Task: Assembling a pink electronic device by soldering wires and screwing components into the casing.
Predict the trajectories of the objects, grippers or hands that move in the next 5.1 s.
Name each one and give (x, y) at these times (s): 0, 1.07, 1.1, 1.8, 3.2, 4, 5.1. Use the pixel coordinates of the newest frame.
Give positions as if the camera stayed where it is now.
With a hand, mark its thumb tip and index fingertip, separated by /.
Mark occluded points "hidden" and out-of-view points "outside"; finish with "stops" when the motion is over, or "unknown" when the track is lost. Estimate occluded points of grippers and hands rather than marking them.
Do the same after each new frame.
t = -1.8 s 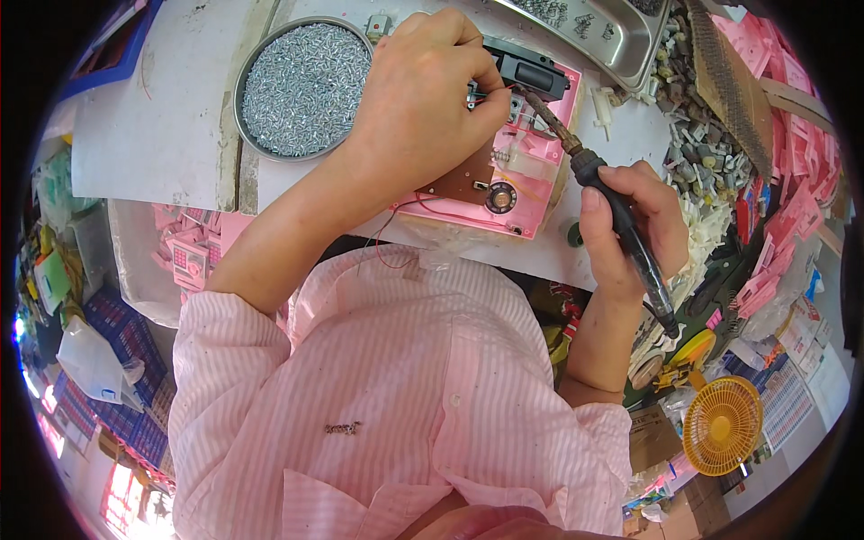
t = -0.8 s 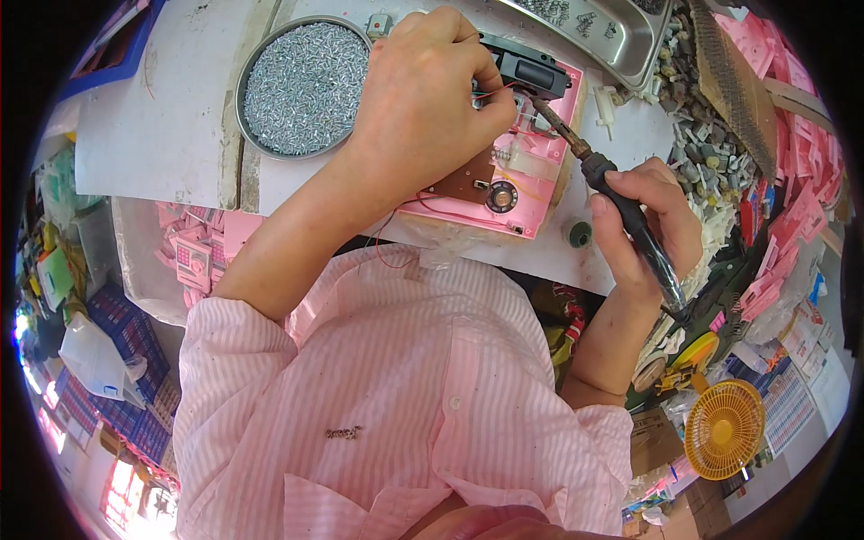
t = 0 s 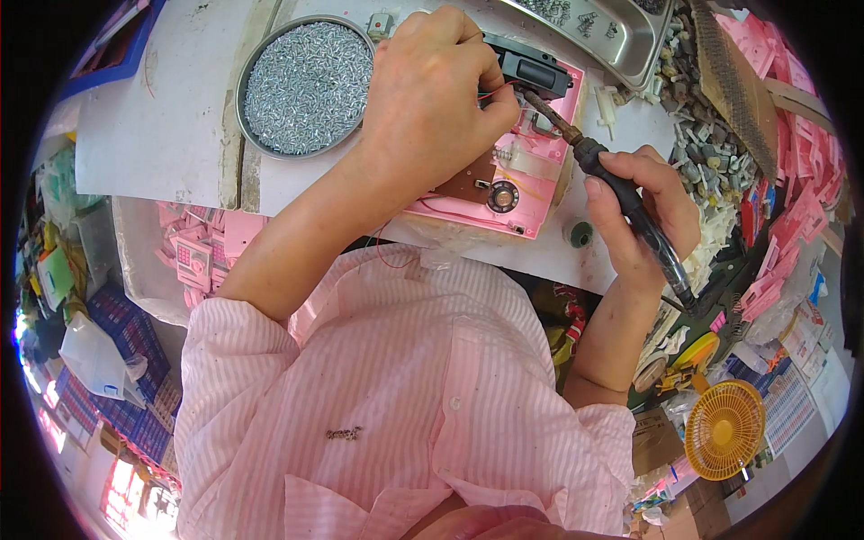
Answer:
black-handled soldering iron: (610, 182) (661, 222) (661, 222) (684, 261) (591, 167) (646, 281) (606, 290)
left hand: (498, 88)/(480, 87) (495, 92)/(479, 87) (495, 93)/(478, 86) (510, 203)/(516, 193) (511, 181)/(511, 172) (507, 176)/(514, 167) (495, 184)/(494, 175)
right hand: (584, 184)/(606, 158) (641, 224)/(667, 204) (642, 224)/(668, 205) (665, 259)/(696, 246) (540, 182)/(581, 132) (623, 269)/(648, 248) (590, 283)/(604, 260)

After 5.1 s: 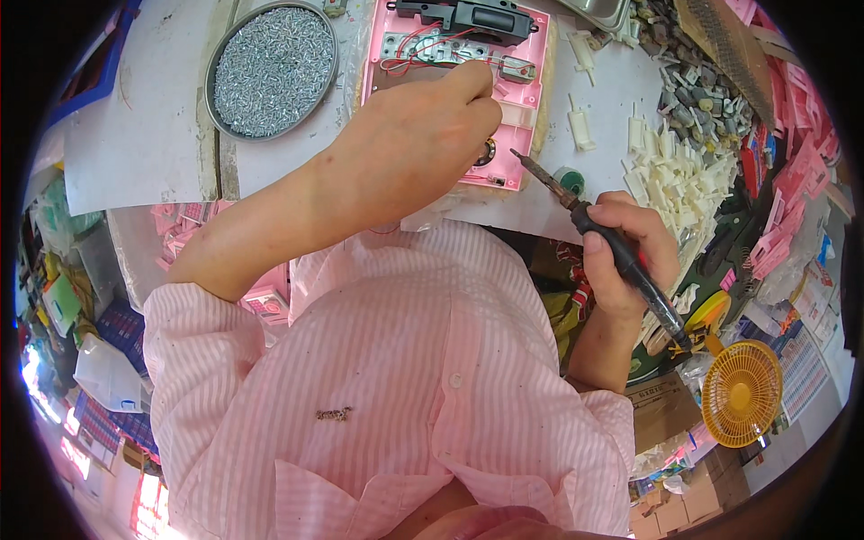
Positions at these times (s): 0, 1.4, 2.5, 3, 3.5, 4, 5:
black-handled soldering iron: (602, 240) (730, 313) hidden hidden hidden hidden hidden
left hand: (470, 139)/(467, 130) (456, 150)/(456, 143) (461, 151)/(474, 128) (497, 76)/(518, 56) (475, 65)/(486, 48) (484, 75)/(495, 60) (469, 92)/(494, 69)
right hand: (583, 233)/(595, 208) (732, 306)/(739, 298) (534, 205)/(552, 175) (517, 164)/(529, 136) (531, 74)/(550, 74) (545, 80)/(552, 87) (539, 85)/(557, 84)

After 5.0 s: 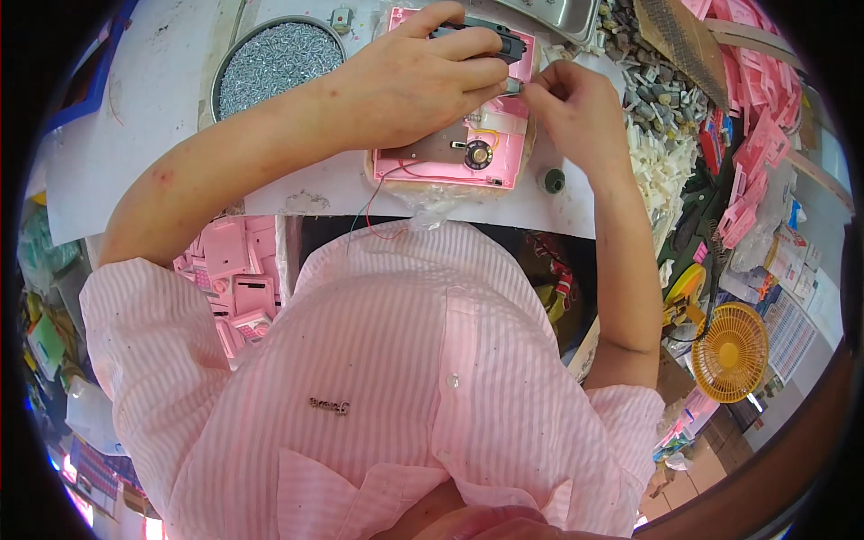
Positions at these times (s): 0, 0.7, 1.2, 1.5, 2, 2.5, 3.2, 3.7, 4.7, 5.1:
pink plastic back cover: hidden hidden hidden hidden (767, 155) (703, 206) (675, 117) (595, 105) (447, 99) (454, 94)
left hand: (467, 104)/(486, 83) (421, 98)/(477, 82) (380, 102)/(440, 83) (406, 144)/(455, 91) (395, 153)/(464, 86) (417, 138)/(503, 93) (474, 150)/(517, 90) (482, 141)/(509, 48) (364, 136)/(358, 91) (302, 81)/(289, 80)
right hand: (521, 95)/(534, 92) (517, 88)/(522, 92) (685, 94)/(682, 90) (731, 119)/(733, 114) (789, 159)/(790, 151) (745, 257)/(762, 254) (702, 187)/(710, 156) (641, 170)/(650, 139) (513, 144)/(501, 105) unknown

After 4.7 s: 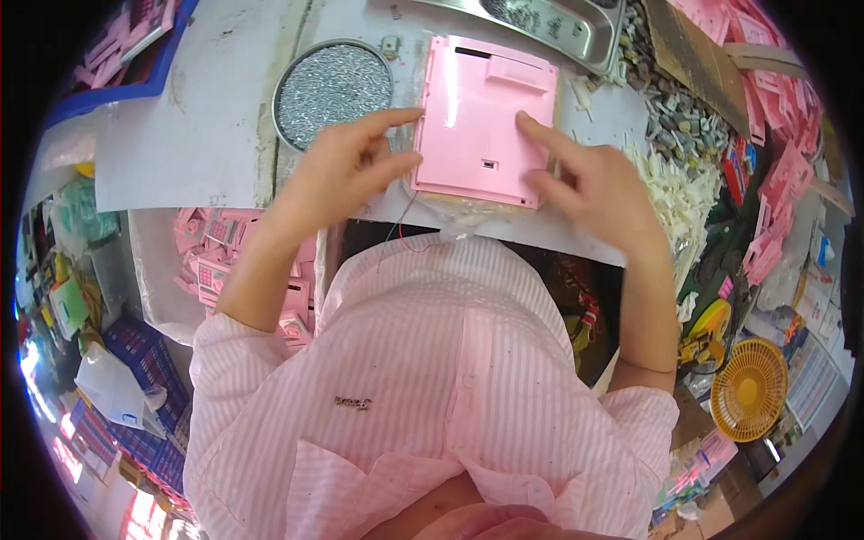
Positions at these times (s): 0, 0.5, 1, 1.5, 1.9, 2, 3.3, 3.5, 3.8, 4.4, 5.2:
gray electric screwdriver: hidden hidden (705, 158) (717, 160) (696, 270) (685, 268) (735, 286) (738, 210) (721, 171) (743, 192) (709, 67)
left hand: (407, 151)/(405, 111) (356, 97)/(344, 95) (470, 165)/(464, 157) (364, 95)/(353, 88) (336, 70)/(334, 63) (380, 94)/(378, 84) (510, 195)/(519, 192) (506, 159)/(488, 162) (508, 157)/(482, 163) (520, 159)/(515, 149) (353, 98)/(343, 93)

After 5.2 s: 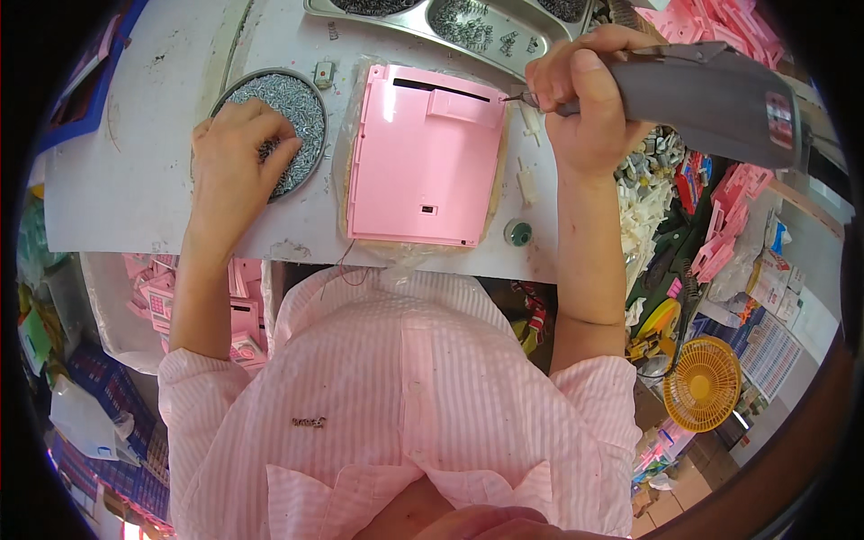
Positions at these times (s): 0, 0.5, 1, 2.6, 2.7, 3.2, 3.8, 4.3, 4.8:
gray electric screwdriver: (675, 97) (634, 35) (652, 225) outside outside outside (562, 120) (508, 50) (554, 190)
left hand: (285, 134)/(274, 129) (306, 131)/(301, 121) (408, 186)/(412, 159) (360, 183)/(360, 168) (360, 183)/(360, 168) (364, 148)/(363, 137) (361, 148)/(354, 135) (290, 118)/(280, 120) (356, 182)/(350, 173)
right hand: (587, 59)/(597, 37) (530, 43)/(528, 8) (618, 250)/(585, 120) outside outside outside (412, 124)/(381, 48) (352, 79)/(370, 63) (424, 193)/(345, 94)

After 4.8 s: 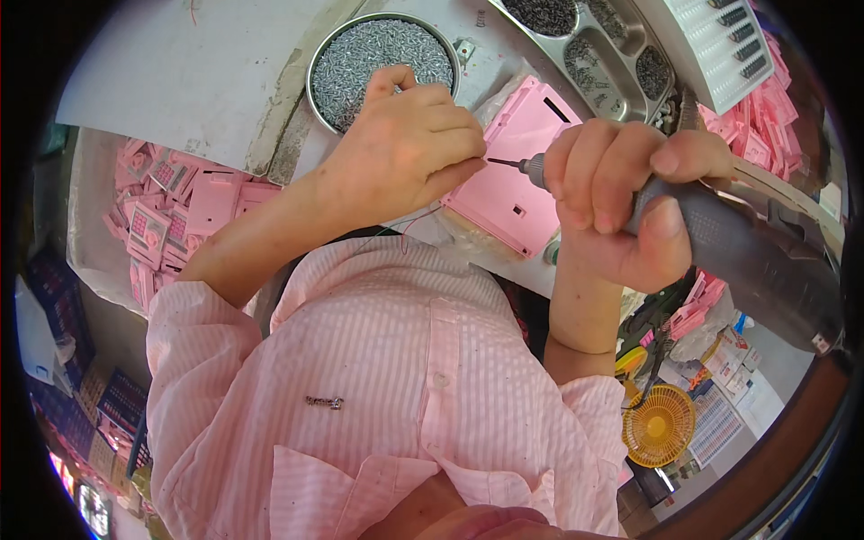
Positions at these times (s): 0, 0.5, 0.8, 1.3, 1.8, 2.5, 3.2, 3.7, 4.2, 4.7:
pink device casing with circuit boards and wires: (486, 231) (486, 231) (486, 231) (336, 237) (198, 253) (246, 81) outside stops
pink plastic back cover: (521, 169) (521, 169) (521, 169) (521, 169) (201, 241) hidden hidden hidden hidden hidden
gray electric screwdriver: (709, 236) (694, 284) (654, 277) (623, 247) (739, 352) (792, 192) (792, 192) (792, 192) (792, 192) hidden
pink device casing with circuit boards and wires: hidden hidden hidden hidden hidden hidden (549, 192) (539, 172) stops
left hand: (465, 162)/(472, 151) (465, 184)/(479, 179) (400, 131)/(424, 111) (559, 123)/(574, 109) (204, 189)/(204, 149) unknown
right hand: (677, 214)/(676, 142) (659, 286)/(668, 214) (563, 242)/(587, 202) (500, 222)/(524, 190) (733, 380)/(750, 327) (671, 241)/(716, 228) (575, 197)/(553, 198) (557, 241)/(565, 213) (586, 193)/(564, 181) (531, 252)/(538, 240)

